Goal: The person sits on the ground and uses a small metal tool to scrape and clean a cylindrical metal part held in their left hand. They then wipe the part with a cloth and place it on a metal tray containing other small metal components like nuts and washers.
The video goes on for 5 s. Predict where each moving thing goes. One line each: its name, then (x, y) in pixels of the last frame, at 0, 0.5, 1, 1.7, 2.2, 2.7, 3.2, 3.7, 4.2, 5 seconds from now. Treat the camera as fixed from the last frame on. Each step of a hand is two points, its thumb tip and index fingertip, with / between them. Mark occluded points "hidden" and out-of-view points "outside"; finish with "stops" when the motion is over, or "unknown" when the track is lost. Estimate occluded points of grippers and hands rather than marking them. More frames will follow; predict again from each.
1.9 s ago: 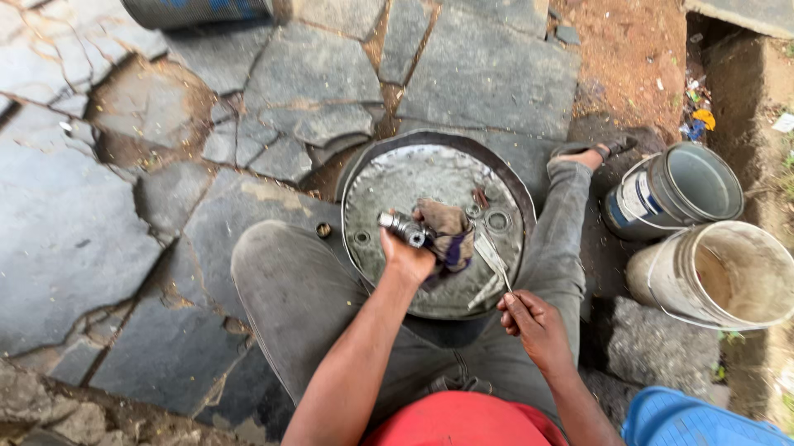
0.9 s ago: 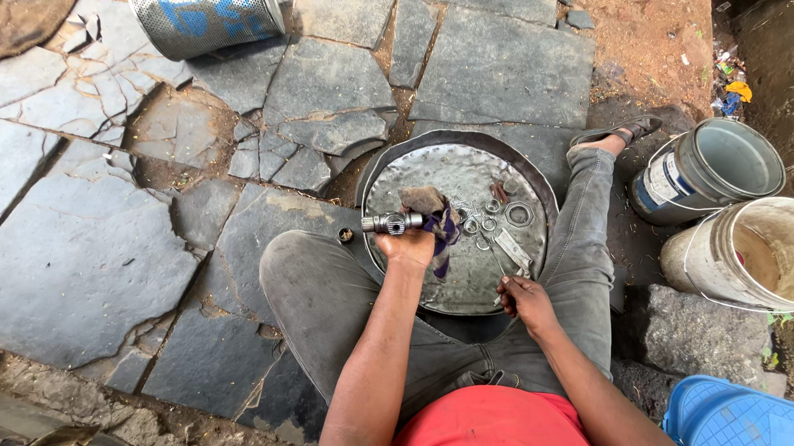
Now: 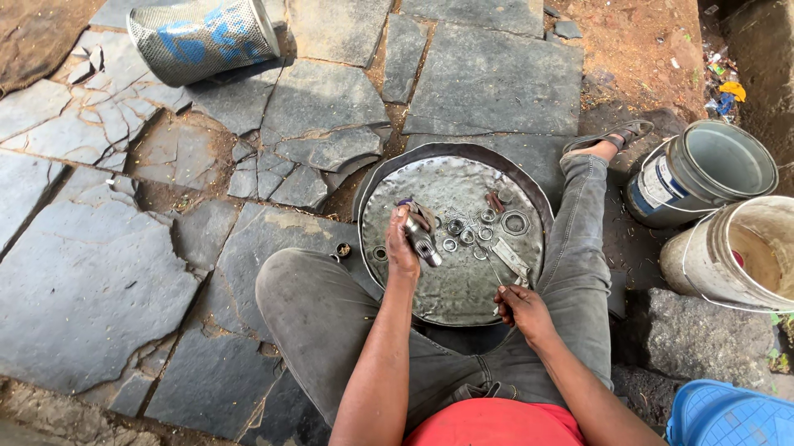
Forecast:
metal universal joint cross: (421, 242) (476, 283) (505, 289) (500, 287) (499, 286) (500, 287) (497, 290) (501, 290) (503, 293) (497, 315)
purple and grey cloth: (417, 214) (459, 268) (463, 301) (457, 304) (456, 305) (457, 307) (456, 308) (451, 302) (466, 278) (447, 249)
thin metal pick: (495, 273) (475, 237) (514, 246) (508, 242) (505, 243) (501, 242) (500, 244) (501, 248) (491, 249) (471, 268)
left hand: (400, 212)/(412, 212) (469, 250)/(466, 256) (499, 275)/(472, 284) (489, 274)/(470, 287) (491, 273)/(470, 287) (491, 274)/(470, 289) (490, 276)/(468, 289) (450, 243)/(452, 265) (461, 263)/(466, 255) (450, 241)/(452, 233)
right hand: (502, 287)/(498, 303) (481, 268)/(469, 262) (516, 260)/(514, 272) (512, 260)/(512, 268) (510, 260)/(511, 272) (508, 261)/(509, 272) (507, 262)/(508, 273) (508, 265)/(502, 278) (501, 268)/(496, 283) (483, 286)/(484, 303)

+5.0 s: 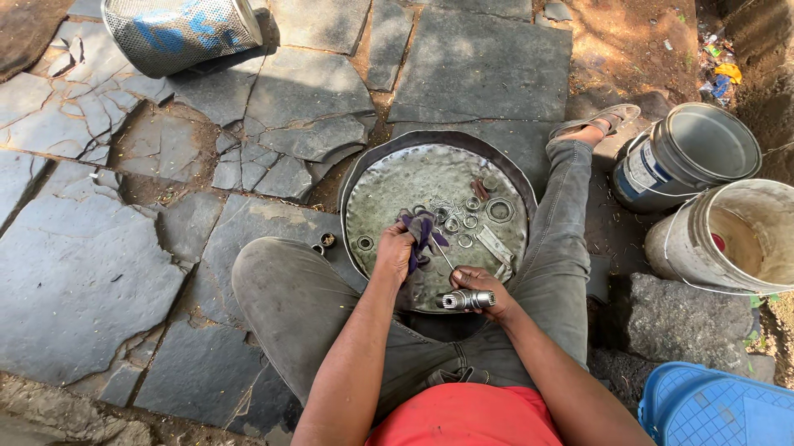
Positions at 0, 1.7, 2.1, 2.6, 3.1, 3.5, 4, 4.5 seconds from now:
metal universal joint cross: (468, 300) (427, 270) (433, 271) stops
purple and grey cloth: (421, 235) hidden hidden hidden hidden (336, 133) (356, 167) (378, 184)
thin metal pick: (443, 254) (414, 250) (426, 250) (441, 236) (485, 217) hidden hidden hidden
right hand: (455, 271)/(456, 288) (429, 257)/(434, 256) (440, 259)/(444, 260) (452, 243)/(455, 246) (506, 222)/(505, 221) (518, 219)/(518, 206) (497, 183)/(497, 178) (521, 241)/(522, 237)

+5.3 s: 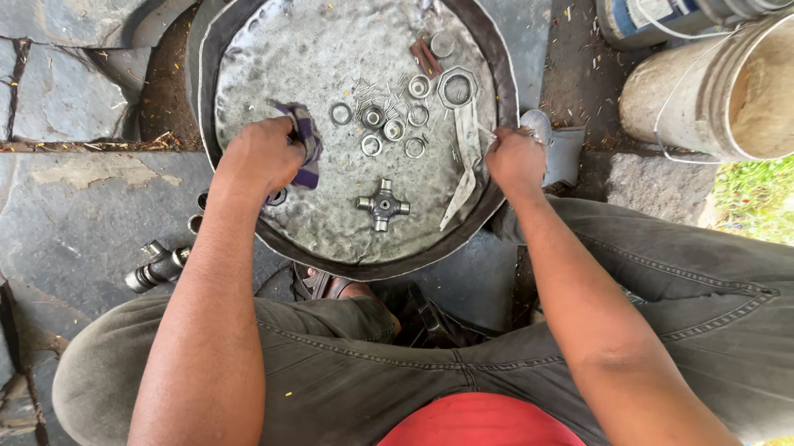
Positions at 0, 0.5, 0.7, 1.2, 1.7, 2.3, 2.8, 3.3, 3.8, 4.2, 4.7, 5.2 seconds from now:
thin metal pick: (486, 130) (463, 165) (441, 178) hidden hidden hidden (458, 133) (448, 145) (424, 141) (421, 149) (417, 155) (410, 144)
whitish flat strip: (468, 161) (468, 161) (468, 161) (461, 154) (464, 186) (299, 55) stops
dark bearing cup: (372, 116) (372, 116) (372, 116) (372, 116) (372, 116) (372, 116) (372, 116) (372, 116) (372, 116) (372, 116) (372, 116) (361, 137)
shiny bearing cup: (393, 129) (393, 129) (393, 129) (393, 129) (393, 129) (393, 129) (393, 129) (393, 129) (393, 129) (390, 150) (384, 181) (384, 181)
right hand: (496, 146)/(497, 141) (492, 166)/(490, 164) (470, 178)/(471, 174) (462, 179)/(463, 177) (495, 150)/(490, 151) (462, 64)/(456, 67) (479, 154)/(470, 143) (456, 154)/(455, 150) (442, 148)/(439, 142) (424, 170)/(423, 168) (426, 161)/(421, 156) (395, 177)/(389, 171)

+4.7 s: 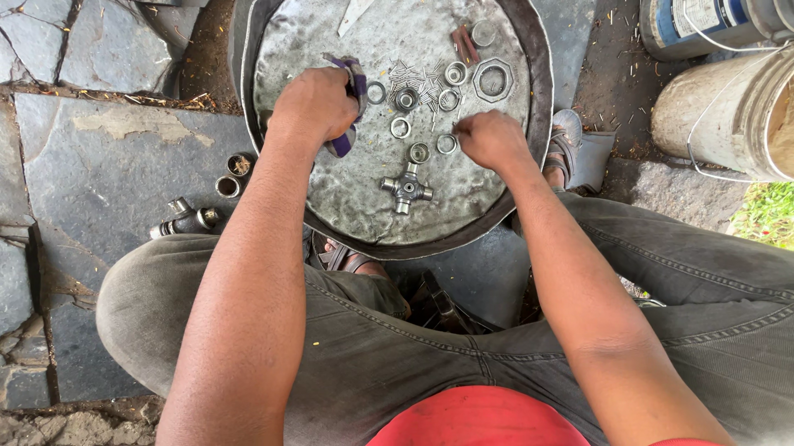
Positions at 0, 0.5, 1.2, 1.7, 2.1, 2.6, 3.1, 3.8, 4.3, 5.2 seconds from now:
purple and grey cloth: (351, 102) (350, 101) (348, 102) (348, 102) (350, 102) (348, 102) (347, 102) (347, 103) (338, 100) (328, 90)
thin metal pick: (453, 133) (446, 122) (437, 107) (452, 112) (429, 119) (441, 110) (400, 137) (385, 138) (377, 126) (452, 106)
dark bearing cup: (406, 99) (400, 108) (408, 105) (408, 105) (408, 105) (429, 97) (383, 122) (365, 131) (365, 115) (366, 178)
left hand: (339, 101)/(337, 93) (338, 106)/(338, 96) (336, 107)/(335, 95) (337, 107)/(335, 96) (335, 107)/(334, 98) (333, 108)/(333, 98) (334, 107)/(332, 100) (336, 108)/(332, 99) (322, 102)/(319, 92) (315, 90)/(316, 83)
right hand: (461, 139)/(456, 134) (427, 153)/(421, 148) (452, 130)/(444, 117) (471, 125)/(463, 117) (459, 128)/(448, 120) (458, 125)/(452, 117) (424, 153)/(413, 143) (412, 147)/(397, 134) (406, 139)/(394, 131) (505, 101)/(477, 95)

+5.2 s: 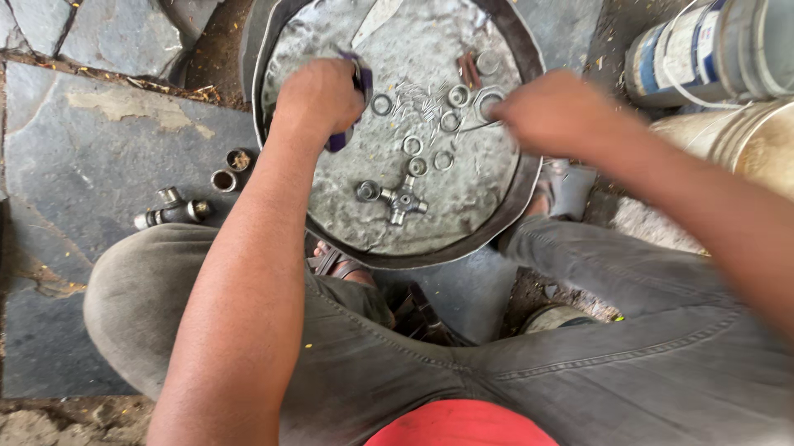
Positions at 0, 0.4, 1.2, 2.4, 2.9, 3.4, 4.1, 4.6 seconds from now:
purple and grey cloth: (355, 93) (375, 90) (369, 99) (370, 97) (367, 100) stops
thin metal pick: (475, 126) (501, 95) (479, 120) (480, 99) (463, 104) (472, 106) stops
left hand: (343, 92)/(344, 85) (369, 101)/(362, 99) (372, 122)/(366, 112) (374, 124)/(368, 121) stops
right hand: (528, 129)/(500, 119) (538, 95)/(526, 89) (514, 118)/(501, 112) (510, 104)/(497, 104) (502, 108)/(482, 98) (502, 113)/(494, 107) stops

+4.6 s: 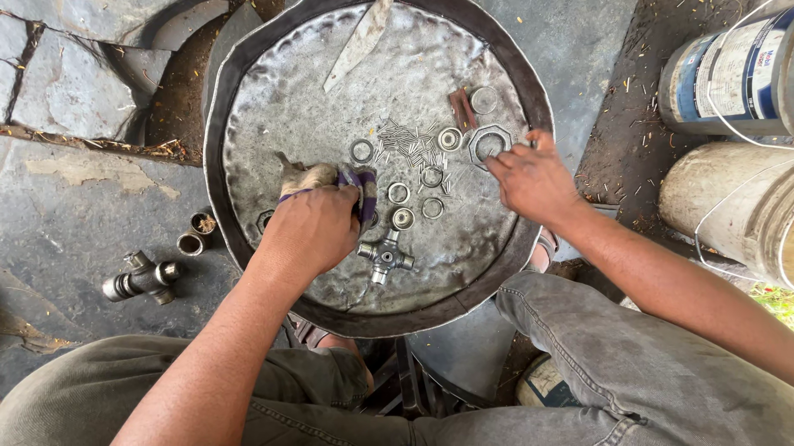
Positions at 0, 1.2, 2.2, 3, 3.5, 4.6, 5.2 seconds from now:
purple and grey cloth: (337, 185) (340, 186) (340, 186) (340, 185) (342, 185) (380, 232) (370, 222)
thin metal pick: (470, 165) hidden (502, 111) (535, 95) (520, 90) hidden outside
shiny bearing cup: (449, 139) (472, 198) (482, 216) stops
left hand: (348, 216)/(345, 208) (349, 217)/(346, 208) (351, 219)/(345, 210) (351, 220)/(347, 210) (352, 219)/(348, 209) (365, 244)/(367, 232) (363, 240)/(361, 223)
right hand: (504, 178)/(492, 166) (511, 203)/(509, 204) (547, 122)/(534, 116) (572, 105)/(554, 102) (562, 108)/(546, 100) outside outside

